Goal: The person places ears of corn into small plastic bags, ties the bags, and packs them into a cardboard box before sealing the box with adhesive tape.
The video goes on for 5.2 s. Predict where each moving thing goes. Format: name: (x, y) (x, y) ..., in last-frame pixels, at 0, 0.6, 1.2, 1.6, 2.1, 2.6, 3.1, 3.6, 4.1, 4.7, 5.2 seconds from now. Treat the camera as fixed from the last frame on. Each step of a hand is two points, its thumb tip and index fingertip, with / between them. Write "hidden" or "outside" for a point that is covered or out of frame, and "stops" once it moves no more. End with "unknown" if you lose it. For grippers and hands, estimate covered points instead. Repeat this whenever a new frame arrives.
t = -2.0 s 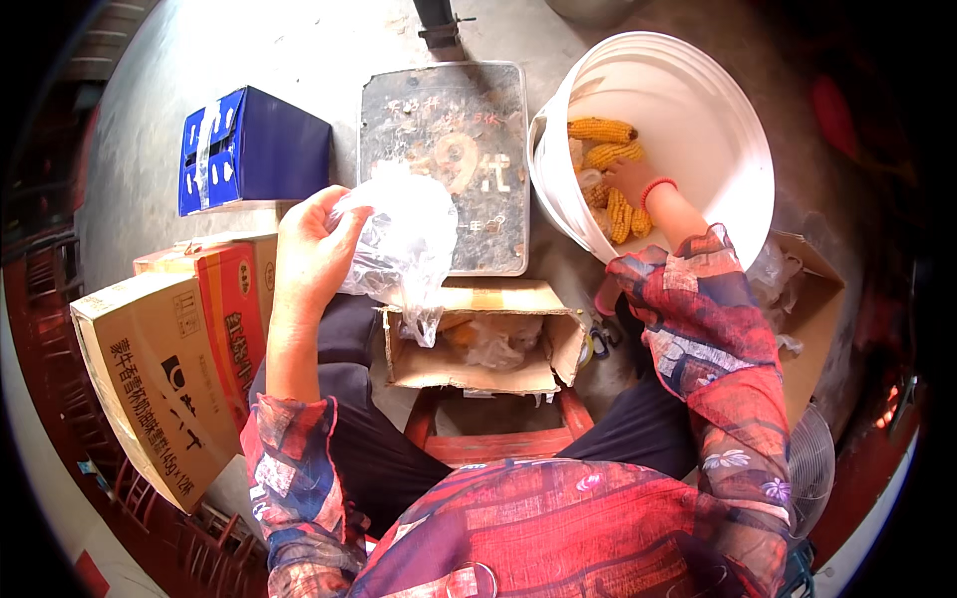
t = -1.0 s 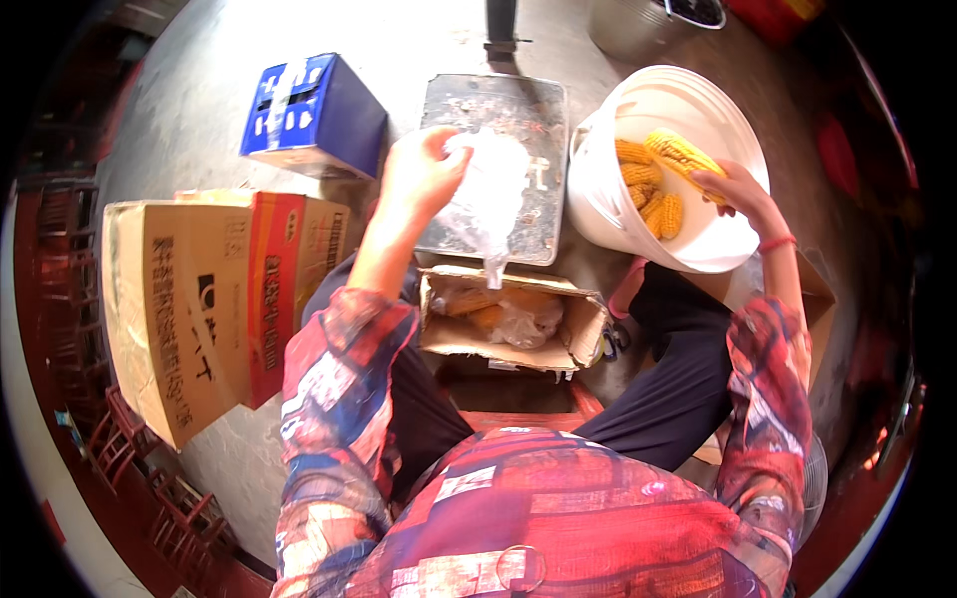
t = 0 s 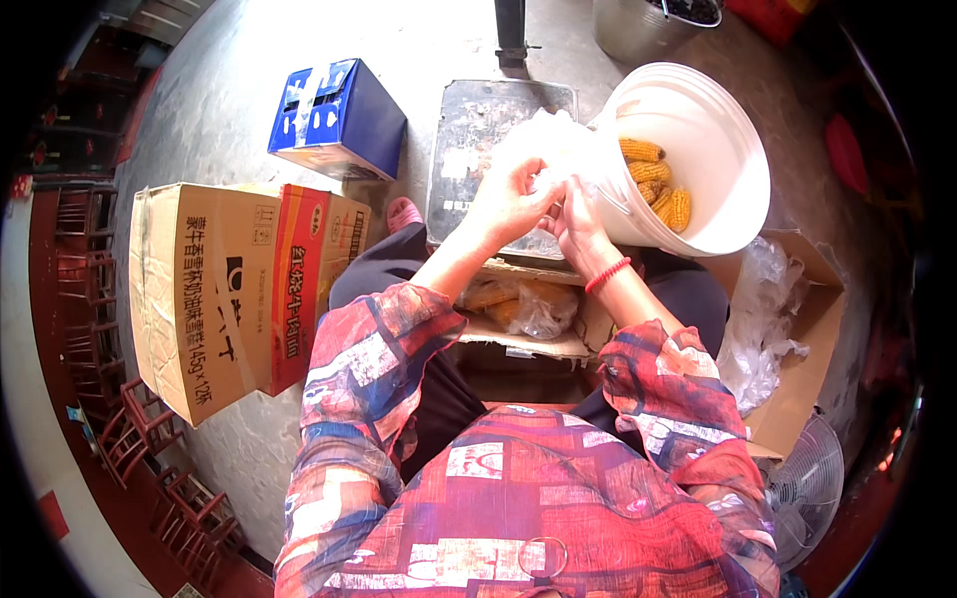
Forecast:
clear plastic bag: (556, 157) (482, 203) (509, 180) (500, 189) (501, 189) (501, 190) (496, 181) (511, 211) stops
yellow ear of corn: (494, 224) (466, 229) (503, 182) (496, 189) (497, 190) (497, 190) (493, 191) (511, 224) (518, 228) (512, 223) (506, 217)
left hand: (555, 182)/(548, 178) (474, 118)/(475, 132) (461, 151)/(466, 144) (461, 164)/(439, 145) (435, 125)/(422, 122) (466, 180)/(423, 146) (463, 161)/(447, 157) (520, 193)/(515, 162) (527, 175)/(533, 181) (518, 159)/(520, 174) (518, 184)/(519, 172)
right hand: (562, 168)/(540, 173) (561, 231)/(567, 232) (559, 203)/(565, 198) (557, 207)/(550, 184) (585, 167)/(578, 139) (558, 168)/(575, 159) (555, 165)/(558, 161) (525, 184)/(523, 177) (538, 181)/(529, 171) (538, 182)/(539, 178) (531, 188)/(517, 165)

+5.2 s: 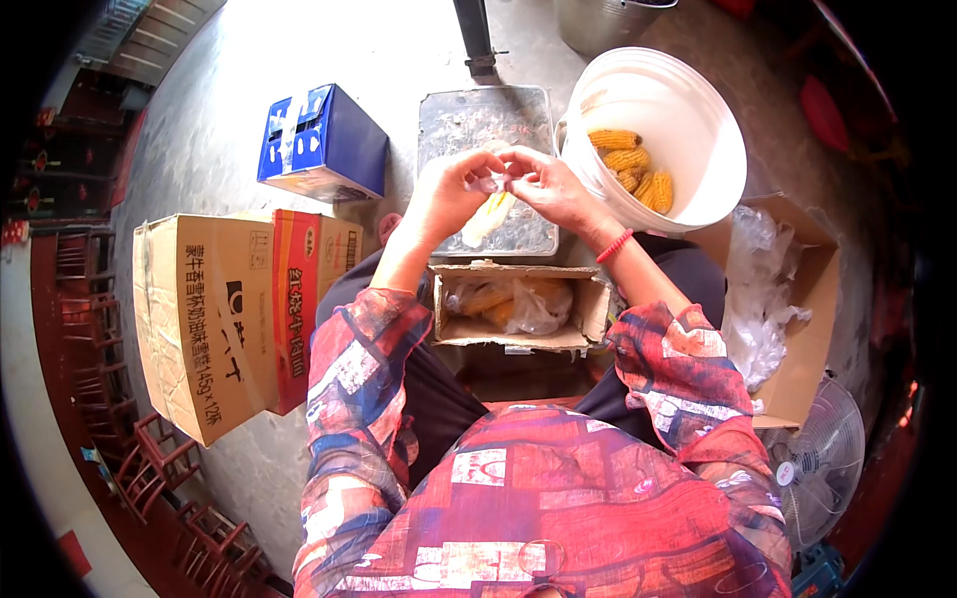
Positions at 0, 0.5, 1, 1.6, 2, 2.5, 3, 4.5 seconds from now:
clear plastic bag: (489, 212) (504, 219) (500, 210) (503, 212) (498, 208) (488, 189) (494, 188) (469, 186)
yellow ear of corn: (487, 215) (505, 232) (498, 217) (500, 217) (495, 213) (483, 203) (498, 193) (485, 191)
left hand: (496, 183)/(496, 171) (496, 177)/(489, 171) (499, 184)/(496, 177) (499, 196)/(495, 190) (496, 184)/(492, 176) (480, 162)/(475, 155) (481, 192)/(475, 171) (471, 234)/(433, 174)
right hand: (510, 186)/(494, 165) (505, 175)/(498, 181) (513, 171)/(511, 169) (520, 174)/(517, 173) (512, 177)/(508, 170) (533, 170)/(526, 164) (536, 178)/(531, 173) (564, 179)/(561, 174)

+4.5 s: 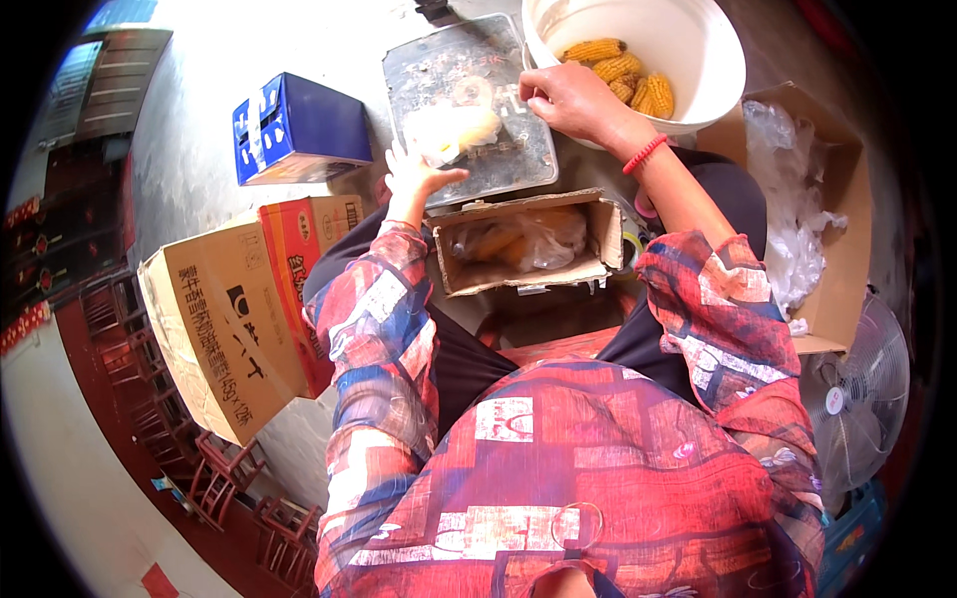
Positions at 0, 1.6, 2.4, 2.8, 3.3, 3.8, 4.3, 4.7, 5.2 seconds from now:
clear plastic bag: (449, 130) (521, 255) (501, 252) stops
yellow ear of corn: (467, 132) (512, 253) hidden hidden hidden hidden hidden hidden hidden
clear plastic bag: hidden hidden hidden hidden (790, 239) (831, 196) (545, 123) (494, 116) (467, 106)
left hand: (463, 178)/(409, 128) (507, 256)/(507, 248) (512, 262)/(493, 270) (491, 239)/(488, 233) (497, 263)/(498, 257) (518, 205)/(523, 193) (527, 127)/(497, 63) (413, 93)/(422, 99) (418, 132)/(394, 105)
right hand: (534, 99)/(531, 95) (541, 87)/(539, 81) (541, 145)/(535, 138) (781, 140)/(777, 129) (783, 249)/(788, 240) (856, 207)/(856, 189) (573, 79)/(545, 66) (538, 55)/(528, 19) (546, 62)/(531, 59)

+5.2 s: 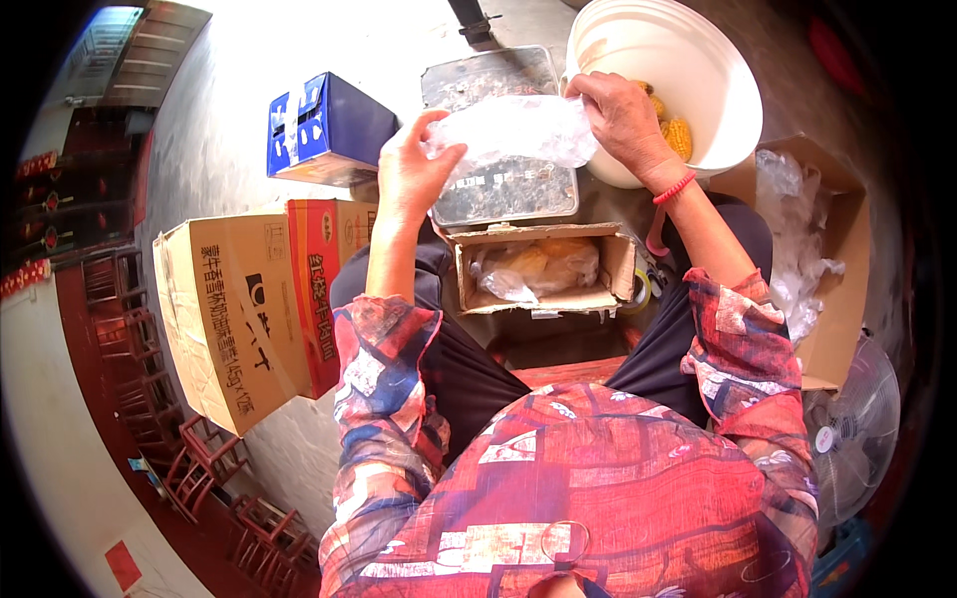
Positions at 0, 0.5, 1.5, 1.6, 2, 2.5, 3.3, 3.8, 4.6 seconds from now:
clear plastic bag: (511, 132) (501, 158) (494, 162) (499, 158) (491, 156) (485, 157) (496, 147) (483, 143) (520, 145)
yellow ear of corn: (637, 88) (637, 88) (637, 88) (637, 88) (637, 88) (615, 95) (639, 66) (535, 173) (536, 149)
left hand: (462, 149)/(442, 120) (464, 120)/(475, 127) (444, 150)/(432, 123) (455, 149)/(442, 122) (452, 169)/(453, 128) (452, 176)/(461, 152) (475, 146)/(464, 125) (472, 140)/(455, 116) (482, 135)/(498, 115)
right hand: (587, 100)/(574, 96) (509, 191)/(490, 156) (559, 117)/(535, 111) (609, 48)/(591, 45) (652, 94)/(647, 90) (642, 96)/(636, 89) (653, 77)/(666, 86) (571, 170)/(568, 190) (544, 184)/(534, 164)

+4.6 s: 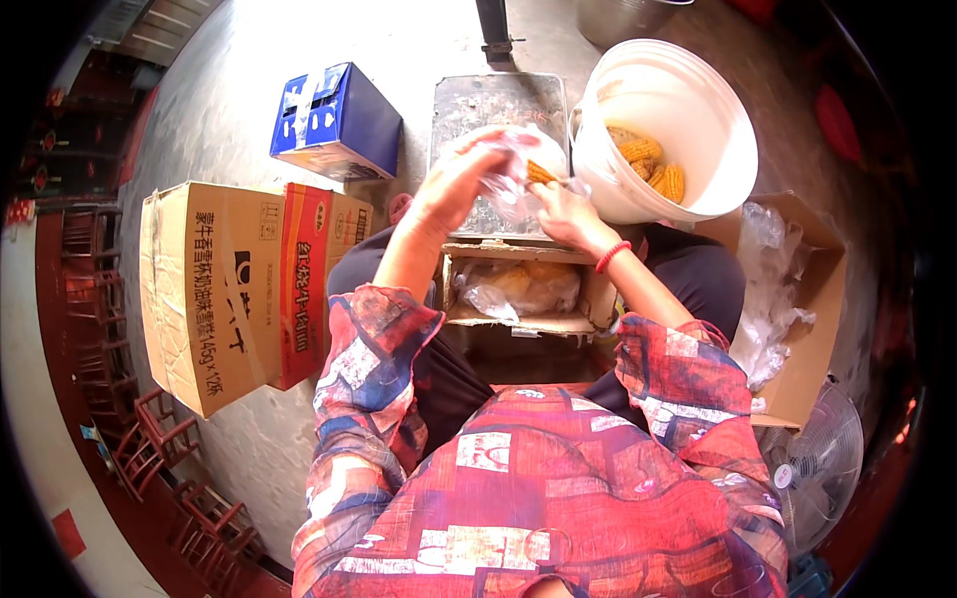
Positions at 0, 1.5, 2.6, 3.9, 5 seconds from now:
clear plastic bag: (526, 167) (498, 163) (507, 161) (526, 207) (529, 215)
yellow ear of corn: (538, 173) (546, 169) (534, 181) (521, 223) (520, 232)
left hand: (498, 151)/(515, 135) (416, 136)/(418, 140) (441, 131)/(446, 107) (534, 174)/(533, 168) (525, 175)/(519, 166)
right hand: (540, 208)/(533, 187) (581, 168)/(580, 159) (574, 161)/(562, 155) (552, 178)/(554, 179) (540, 182)/(525, 183)

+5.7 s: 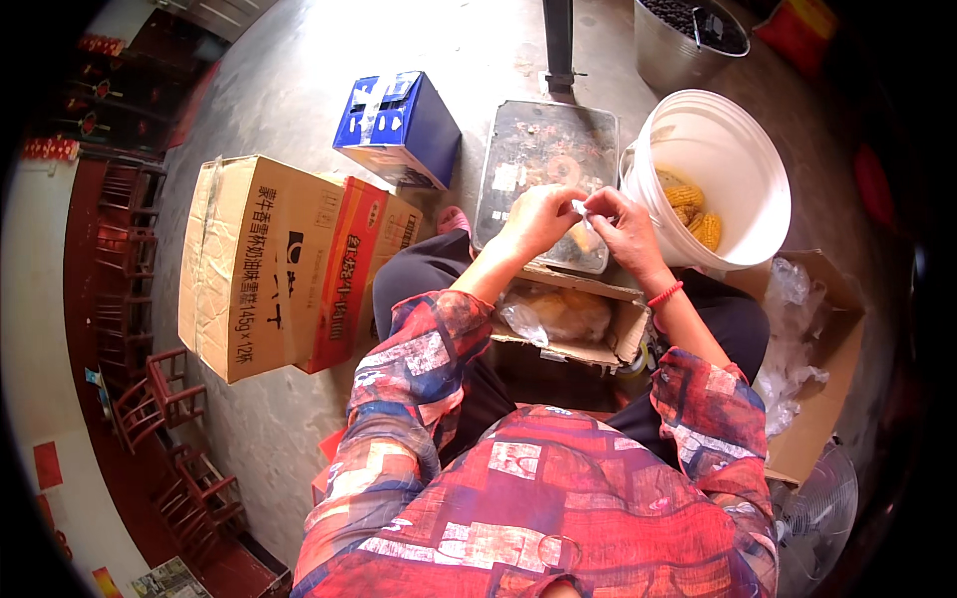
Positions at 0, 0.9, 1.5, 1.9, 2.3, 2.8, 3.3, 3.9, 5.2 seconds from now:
clear plastic bag: (585, 232) (564, 195) (557, 198) (549, 205) (529, 205) (523, 205) (523, 205) (526, 199) (576, 317)
yellow ear of corn: (583, 236) (567, 206) (559, 208) (549, 213) (539, 204) (539, 204) (539, 204) (535, 203) (580, 316)
left hand: (581, 214)/(578, 203) (556, 187)/(554, 184) (559, 215)/(560, 211) (553, 213)/(547, 179) (525, 176)/(519, 154) (515, 180)/(502, 152) (514, 230)/(483, 184) (517, 206)/(513, 201) (558, 311)/(576, 301)
right hand: (593, 217)/(591, 210) (614, 222)/(608, 215) (623, 224)/(620, 220) (626, 225)/(623, 220) (625, 222)/(620, 220) (628, 220)/(625, 216) (642, 225)/(640, 220) (656, 233)/(654, 227) (660, 227)/(660, 221)

